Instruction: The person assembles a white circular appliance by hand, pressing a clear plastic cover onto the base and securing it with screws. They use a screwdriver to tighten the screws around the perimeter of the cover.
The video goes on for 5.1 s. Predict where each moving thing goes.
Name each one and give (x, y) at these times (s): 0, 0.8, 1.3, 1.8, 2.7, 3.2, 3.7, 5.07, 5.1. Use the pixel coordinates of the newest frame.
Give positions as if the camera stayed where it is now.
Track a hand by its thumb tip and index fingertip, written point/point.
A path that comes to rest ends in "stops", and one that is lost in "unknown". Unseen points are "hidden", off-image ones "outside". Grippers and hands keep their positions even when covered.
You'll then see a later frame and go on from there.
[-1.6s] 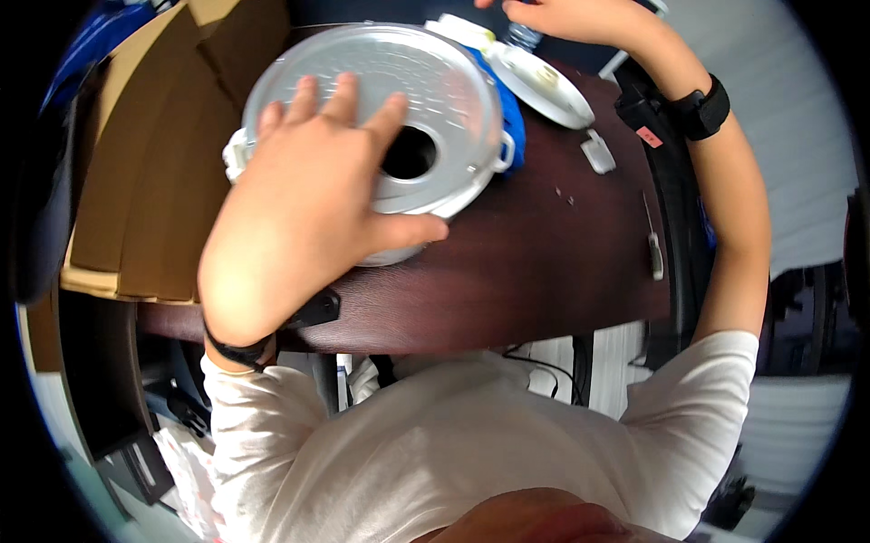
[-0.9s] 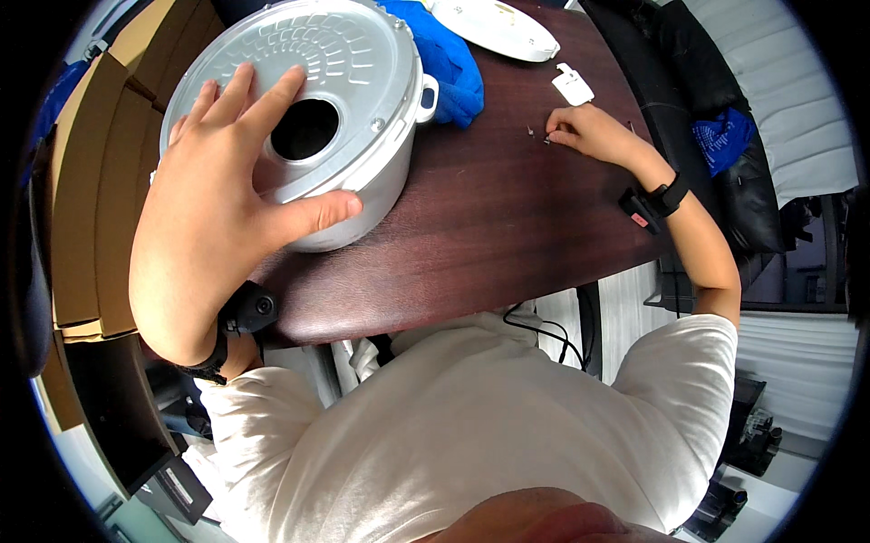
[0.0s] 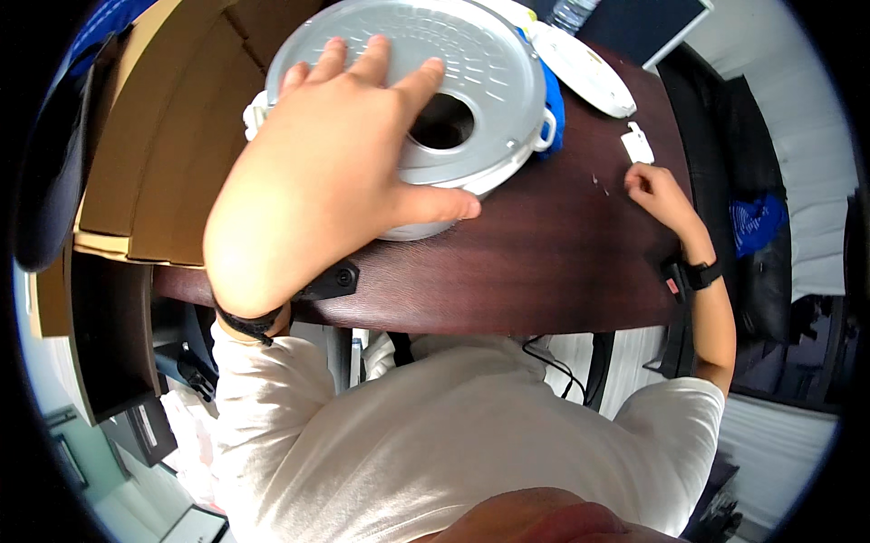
left hand: (446, 213)/(434, 61) (463, 204)/(443, 66) (483, 215)/(443, 69) (483, 220)/(449, 70) unknown
right hand: (628, 186)/(631, 185) (320, 3)/(354, 11) (319, 18)/(350, 23) (324, 16)/(352, 20) (323, 18)/(347, 19) (327, 1)/(338, 0) (329, 9)/(337, 9) stops

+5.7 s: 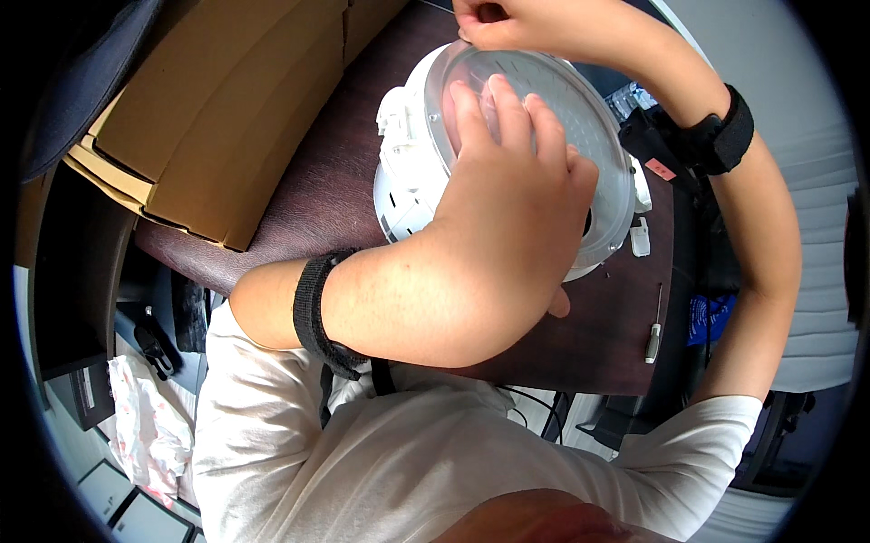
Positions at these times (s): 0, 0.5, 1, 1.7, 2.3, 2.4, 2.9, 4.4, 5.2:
white round appliance with silver cover: (506, 160) (510, 158) (527, 168) (512, 161) (510, 159) (507, 164) (501, 163) stops
small silver screw: (606, 276) (606, 276) (606, 276) (573, 231) (452, 104) (446, 111) (435, 110) hidden hidden
left hand: (544, 275)/(564, 149) (546, 275)/(563, 150) (494, 280)/(545, 130) (512, 254)/(554, 133) (563, 260)/(590, 189) (567, 257)/(590, 191) (566, 255)/(588, 191) stops
right hand: (478, 31)/(488, 36) (627, 132)/(643, 134) (617, 278)/(618, 270) (644, 235)/(646, 239) (455, 99)/(477, 115) (456, 107)/(474, 123) (448, 107)/(466, 132) (452, 98)/(504, 115) (504, 127)/(536, 126)

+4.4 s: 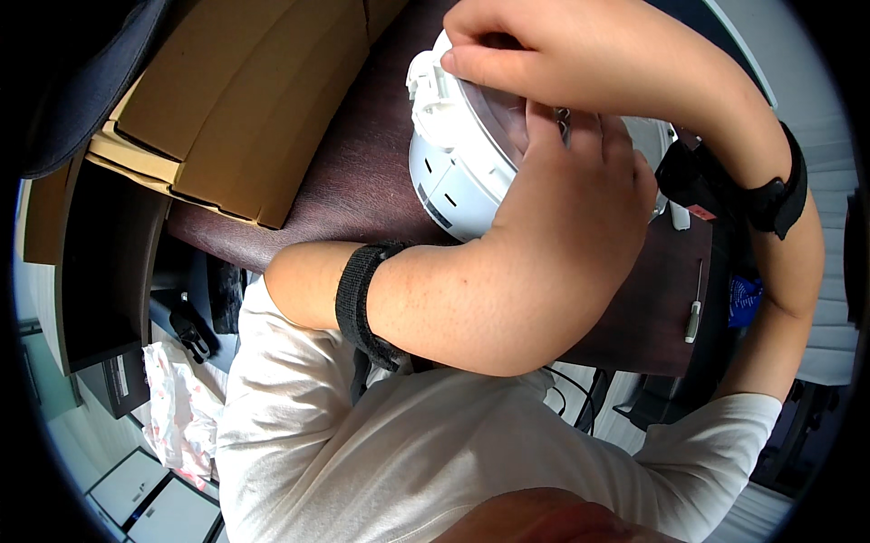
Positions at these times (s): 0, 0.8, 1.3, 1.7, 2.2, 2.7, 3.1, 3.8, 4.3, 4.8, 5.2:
white round appliance with silver cover: (533, 133) (531, 132) (532, 128) (533, 124) (533, 123) (536, 115) (554, 133) (564, 133) (549, 135) (550, 142) (562, 146)
small silver screw: (643, 233) (643, 233) (643, 233) (643, 233) (643, 233) (643, 233) (643, 233) (643, 233) (643, 233) (649, 226) (659, 214)
left hand: (594, 220)/(622, 150) (601, 217)/(620, 151) (592, 214)/(619, 149) (589, 229)/(618, 159) (594, 223)/(626, 147) (591, 236)/(627, 155) (496, 84)/(486, 64) (433, 59)/(435, 45) (412, 52)/(419, 45) (420, 51)/(423, 47) (457, 70)/(454, 46)
right hand: (473, 56)/(530, 73) (529, 81)/(564, 81) (502, 65)/(550, 76) (546, 96)/(562, 82) (483, 43)/(544, 86) (631, 120)/(654, 128) (657, 159)/(678, 174) (669, 182)/(688, 203) (655, 222)/(664, 233) (638, 229)/(644, 228) (676, 197)/(667, 200)

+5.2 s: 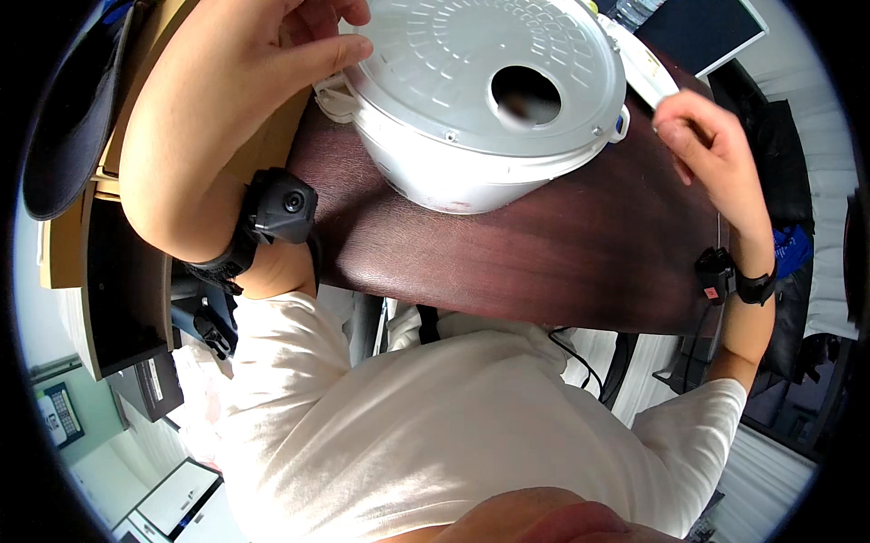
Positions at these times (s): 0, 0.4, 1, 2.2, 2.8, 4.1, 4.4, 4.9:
white round appliance with silver cover: (478, 88) (463, 102) (463, 102) (442, 110) (426, 115) (420, 122) stops
small silver screw: (612, 139) (496, 34) hidden (456, 137) (467, 136) (463, 136) (453, 137) (448, 139)
left hand: (351, 48)/(348, 28) (476, 54)/(475, 7) outside (423, 133)/(425, 107) (412, 137)/(428, 117) (407, 136)/(423, 114) (427, 134)/(429, 119) (419, 129)/(431, 117)
right hand: (656, 127)/(648, 133) outside/(463, 48) outside/(546, 43) (473, 126)/(488, 126) (483, 125)/(487, 129) (495, 121)/(502, 130) (492, 112)/(492, 113) (491, 130)/(483, 112)

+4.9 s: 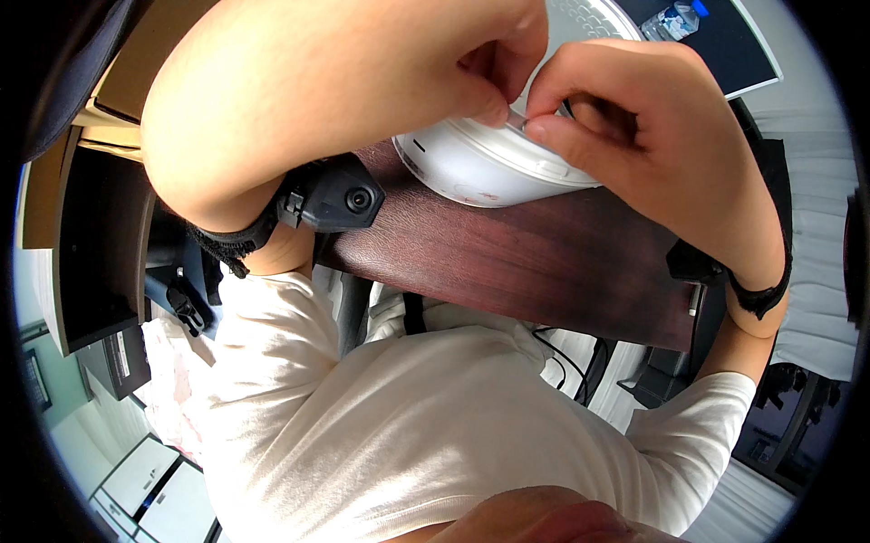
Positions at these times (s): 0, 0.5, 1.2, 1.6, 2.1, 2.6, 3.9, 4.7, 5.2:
white round appliance with silver cover: (517, 100) (518, 102) (513, 104) (511, 106) (510, 108) (511, 106) (548, 103) (539, 83) (440, 50)
small silver screw: (525, 128) (526, 128) (519, 128) (515, 129) (520, 130) (523, 129) hidden (458, 100) (329, 73)
flathead screwdriver: (696, 289) (696, 289) (696, 289) (696, 289) (696, 289) (696, 289) (696, 289) (696, 289) (749, 309)
left hand: (505, 111)/(513, 101) (502, 111)/(500, 97) (509, 108)/(492, 93) (506, 105)/(487, 90) (501, 104)/(489, 94) (510, 106)/(498, 98) (499, 141)/(483, 80) (439, 72)/(422, 49) outside
right hand: (548, 127)/(545, 108) (544, 123)/(544, 104) (529, 121)/(534, 97) (529, 130)/(533, 110) (544, 129)/(546, 108) (536, 128)/(550, 112) (682, 171)/(689, 179) (698, 256)/(699, 264) (689, 259)/(692, 259)

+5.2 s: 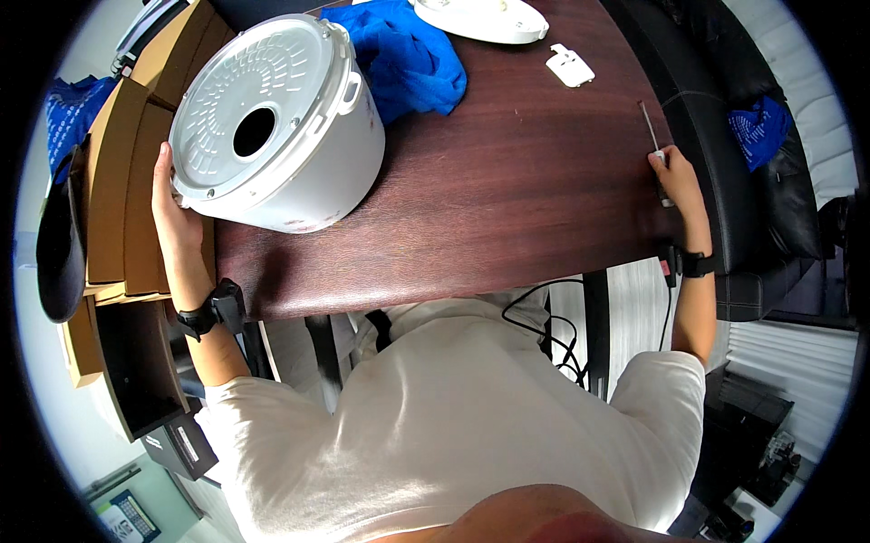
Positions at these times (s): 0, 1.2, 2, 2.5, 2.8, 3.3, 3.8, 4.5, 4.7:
white round appliance with silver cover: (275, 125) (292, 128) (329, 146) (345, 147) (358, 133) stops
small silver screw: hidden (241, 35) (413, 72) hidden hidden hidden hidden hidden hidden
small silver screw: hidden hidden hidden (383, 178) (404, 160) (412, 158) (410, 156) (414, 150) (414, 148)
small silver screw: (211, 193) (266, 233) (341, 266) (366, 261) (379, 247) (380, 244) (381, 246) stops
flathead screwdriver: (659, 155) (472, 113) (483, 144) (490, 203) (506, 190) (498, 192) (503, 201) (501, 215) (503, 221)
left hand: (162, 150)/(183, 133) (205, 139)/(203, 60) (330, 162)/(336, 61) (348, 141)/(392, 56) (372, 106)/(410, 47) (362, 95)/(408, 52) (365, 95)/(409, 50) (350, 80)/(403, 53) (352, 78)/(405, 52)
right hand: (648, 147)/(655, 145) (471, 109)/(459, 108) (520, 166)/(526, 148) (526, 211)/(538, 205) (530, 203)/(547, 208) (531, 211)/(547, 223) (542, 216)/(549, 252) (539, 222)/(547, 261) (536, 224)/(547, 268)

